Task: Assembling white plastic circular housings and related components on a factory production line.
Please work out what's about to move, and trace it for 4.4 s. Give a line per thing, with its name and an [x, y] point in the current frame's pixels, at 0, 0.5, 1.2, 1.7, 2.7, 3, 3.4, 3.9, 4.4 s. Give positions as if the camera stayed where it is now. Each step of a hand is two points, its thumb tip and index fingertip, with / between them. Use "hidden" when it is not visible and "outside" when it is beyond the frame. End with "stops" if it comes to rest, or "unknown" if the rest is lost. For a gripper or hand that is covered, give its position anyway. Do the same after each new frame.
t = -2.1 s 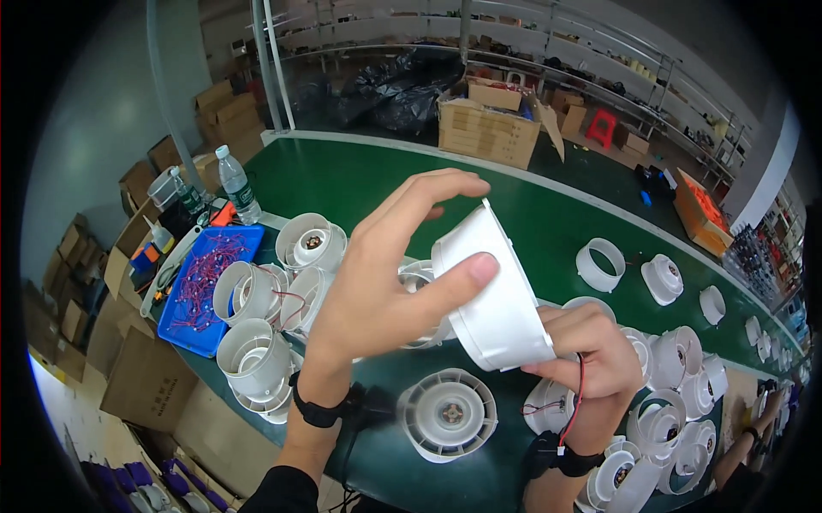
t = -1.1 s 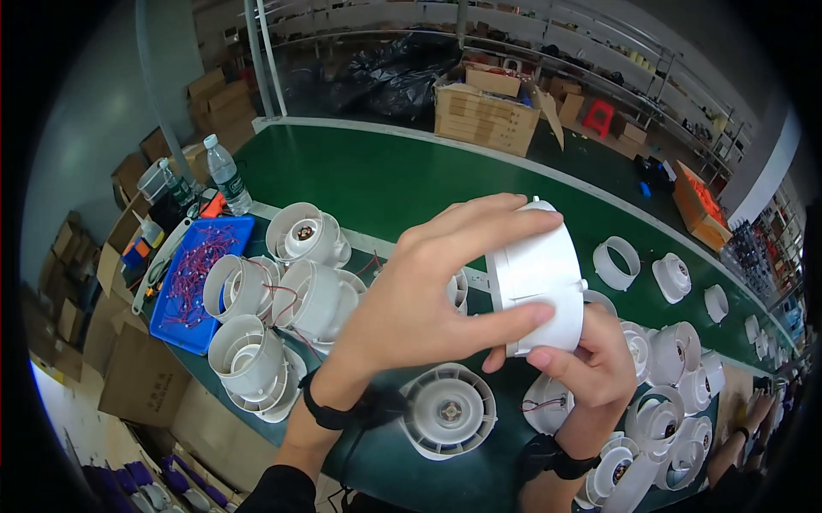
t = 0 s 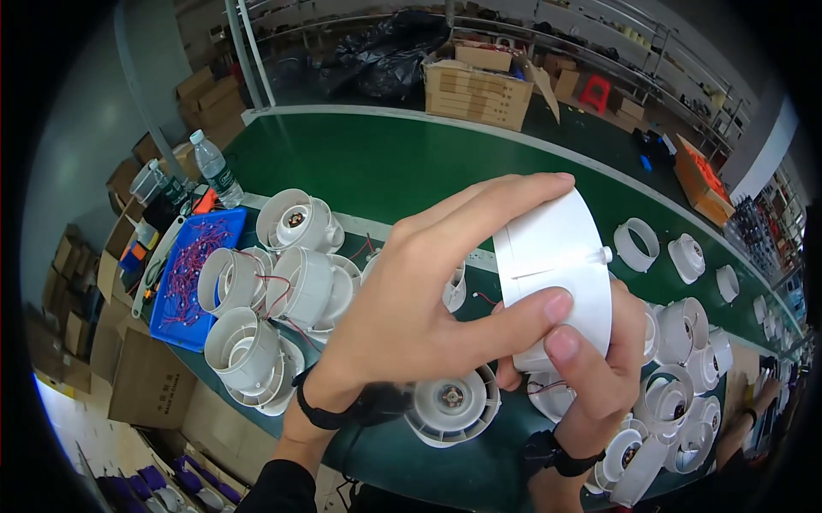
white plastic ring with red wire: [555, 276] [558, 278] [548, 269] [585, 228] [509, 191] [496, 212] [542, 220] stops
white finned motor housing: [452, 401] [452, 401] [452, 401] [452, 401] [452, 401] [452, 401] [437, 394] [531, 317] [628, 246]
left hand: [539, 304]/[550, 178] [541, 305]/[558, 179] [553, 307]/[555, 191] [525, 288]/[545, 224] [472, 206]/[461, 202] [473, 206]/[449, 203] [483, 203]/[458, 206] [467, 205]/[462, 198] [413, 211]/[427, 216]
right hand: [548, 333]/[520, 318] [544, 337]/[522, 313] [528, 327]/[515, 305] [553, 283]/[550, 221] [513, 235]/[512, 225] [484, 241]/[489, 213] [440, 436]/[418, 366] [544, 375]/[561, 240] [615, 251]/[634, 208]

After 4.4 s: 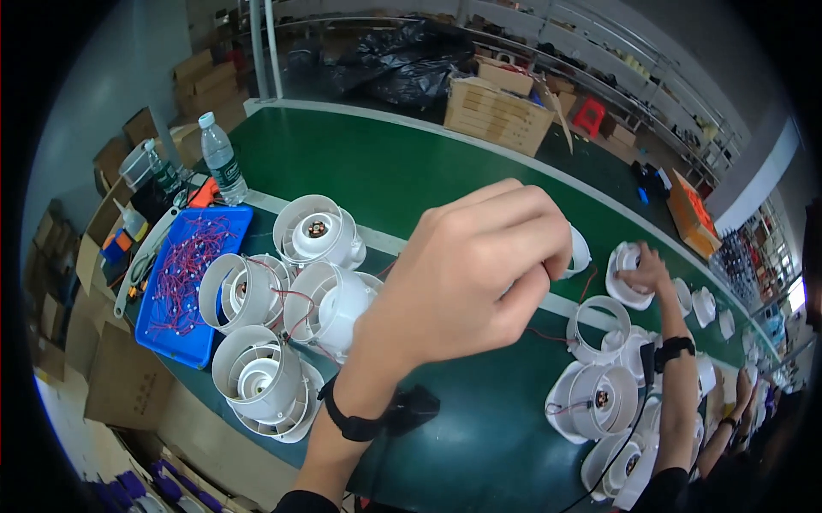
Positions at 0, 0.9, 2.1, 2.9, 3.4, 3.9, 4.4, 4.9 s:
white finned motor housing: [631, 274] [681, 299] stops
white plastic ring with red wire: [470, 334] [470, 334] [470, 334] [470, 334] [461, 325] [453, 318] [447, 313] [563, 314]
white finned motor housing: [490, 335] [490, 335] [490, 335] [490, 335] [490, 335] [490, 335] [490, 335] [477, 302]
left hand: [513, 252]/[533, 261] [619, 450]/[658, 405] [641, 411]/[674, 386] [634, 390]/[671, 351] [608, 348]/[622, 329] [606, 334]/[607, 319] [462, 232]/[472, 216] [458, 252]/[466, 228]
right hand: [619, 279]/[638, 239] [621, 417]/[650, 404] [687, 372]/[669, 358] [688, 381]/[649, 396] [651, 341]/[642, 370] [631, 322]/[625, 353] [460, 320]/[462, 301] [564, 308]/[567, 296]

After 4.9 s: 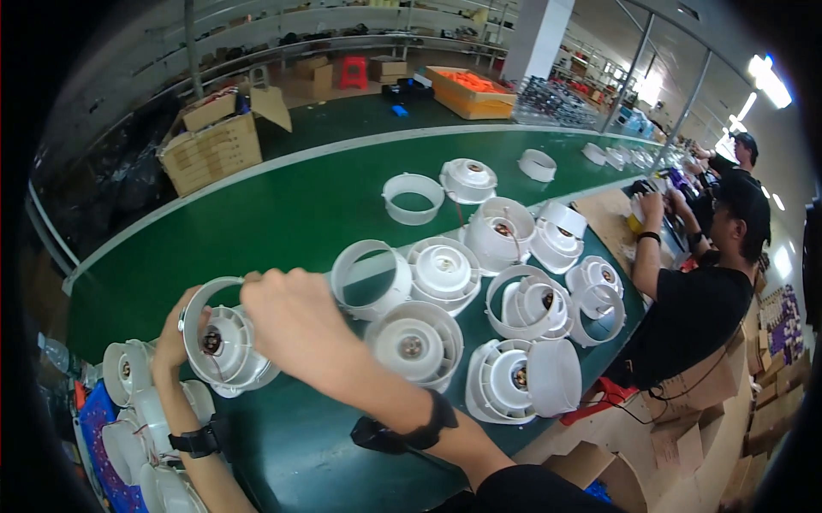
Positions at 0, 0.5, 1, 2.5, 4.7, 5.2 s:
white plastic ring with red wire: [231, 331] [213, 295] [185, 256] [228, 300] [244, 252] [244, 252]
white finned motor housing: [231, 349] [273, 418] stops
white plastic ring with red wire: [154, 423] [154, 423] [154, 423] [154, 423] [154, 423] [165, 362]
left hand: [209, 315]/[206, 289] [161, 279]/[195, 281] [216, 314]/[216, 289] [221, 310]/[196, 218] [239, 338]/[237, 322] [193, 489]/[166, 448]
right hand: [267, 311]/[263, 298] [260, 256]/[250, 235] [251, 231]/[251, 210] [186, 308]/[203, 339] [263, 207]/[240, 194] [256, 447]/[229, 409]

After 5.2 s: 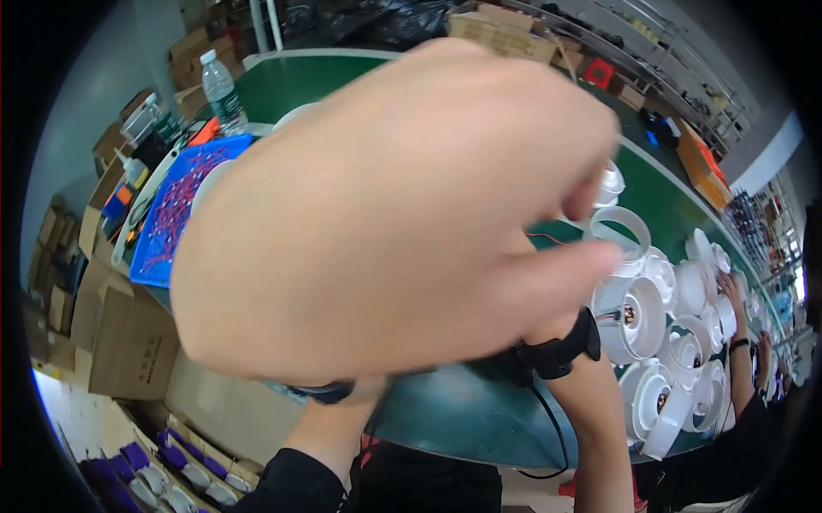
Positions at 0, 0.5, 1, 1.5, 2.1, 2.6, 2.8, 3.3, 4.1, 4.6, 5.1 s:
white plastic ring with red wire: [445, 143] [570, 126] [639, 186] [641, 231] [558, 135] [591, 100] [574, 107] [574, 91] [519, 116] [492, 129] [492, 129]
white finned motor housing: [373, 227] [373, 227] [373, 227] [373, 227] [373, 227] [373, 227] [373, 227] [373, 227] [373, 227] [343, 216] [530, 121]
left hand: [591, 282]/[592, 213] [579, 142]/[588, 46] [598, 197]/[609, 86] [603, 254]/[611, 234] [587, 61]/[581, 77] [555, 44]/[558, 52] [577, 37]/[573, 41] [587, 112]/[574, 58] [463, 119]/[470, 97] [516, 88]/[513, 64] [530, 81]/[509, 43]
right hand: [489, 302]/[483, 248] [644, 149]/[609, 107] [664, 174]/[656, 179] [635, 159]/[625, 176] [656, 144]/[595, 90] [548, 126]/[625, 58] [555, 108]/[615, 71] [617, 119]/[531, 115] [514, 149]/[503, 148] [368, 238]/[364, 184] [553, 131]/[539, 113]

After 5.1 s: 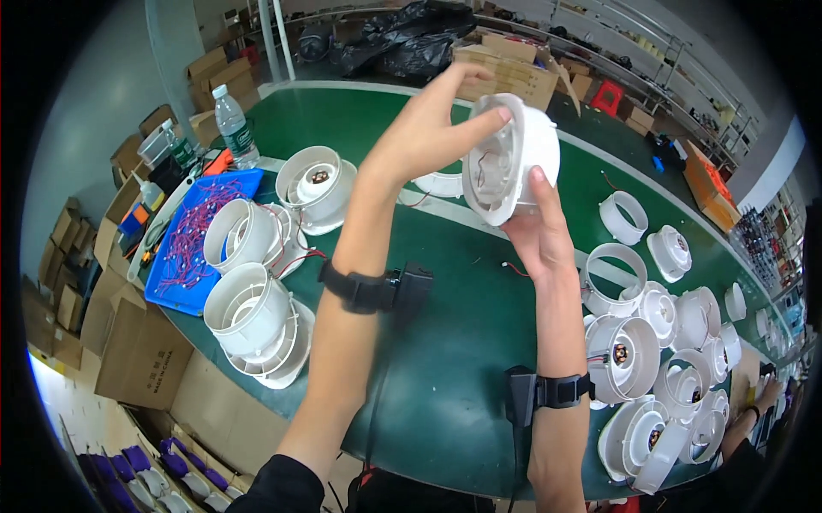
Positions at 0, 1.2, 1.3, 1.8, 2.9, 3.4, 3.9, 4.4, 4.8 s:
white finned motor housing: [511, 159] [559, 161] [562, 166] [529, 188] [580, 213] stops
white plastic ring with red wire: [311, 181] [311, 181] [311, 181] [311, 181] [338, 182] [383, 196] [381, 194] [468, 191] [594, 133]
white finned motor housing: [321, 195] [321, 195] [321, 195] [321, 195] [336, 199] [388, 215] [389, 216] [501, 211] [597, 158]
left hand: [507, 119]/[489, 78] [538, 183]/[558, 138] [538, 191]/[558, 148] [537, 207]/[559, 189] [366, 184]/[357, 155] [421, 204]/[418, 188] [418, 202]/[417, 195] [502, 177]/[490, 161] [534, 154]/[527, 67]
right hand: [533, 169]/[527, 146] [597, 175]/[598, 163] [608, 173]/[607, 156] [621, 172]/[608, 163] [591, 163]/[576, 153] [500, 208]/[492, 209] [469, 217]/[469, 227] [521, 160]/[469, 162] [594, 156]/[575, 117]

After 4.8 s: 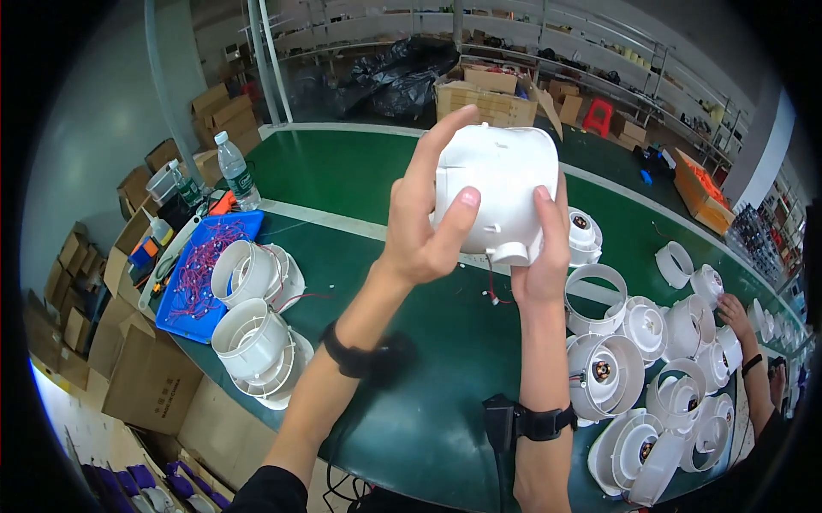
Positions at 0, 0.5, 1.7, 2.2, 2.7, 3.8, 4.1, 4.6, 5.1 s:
white plastic ring with red wire: [465, 186] [446, 179] [459, 223] [508, 200] [504, 214] [405, 238] [419, 217] [417, 232] [389, 213]
white finned motor housing: [514, 195] [516, 186] [514, 227] [572, 196] [583, 202] [479, 186] [511, 173] [468, 175] [493, 174]
left hand: [478, 194]/[468, 114] [476, 212]/[474, 142] [510, 227]/[508, 194] [529, 268]/[563, 245] [504, 190]/[494, 164] [423, 147]/[447, 169] [458, 152]/[459, 163] [451, 139]/[459, 165] [417, 151]/[422, 169]
right hand: [546, 185]/[533, 148] [554, 202]/[553, 135] [537, 179]/[521, 168] [612, 185]/[587, 171] [611, 218]/[569, 177] [532, 188]/[500, 194] [551, 191]/[525, 185] [511, 186]/[500, 179] [512, 187]/[535, 185]

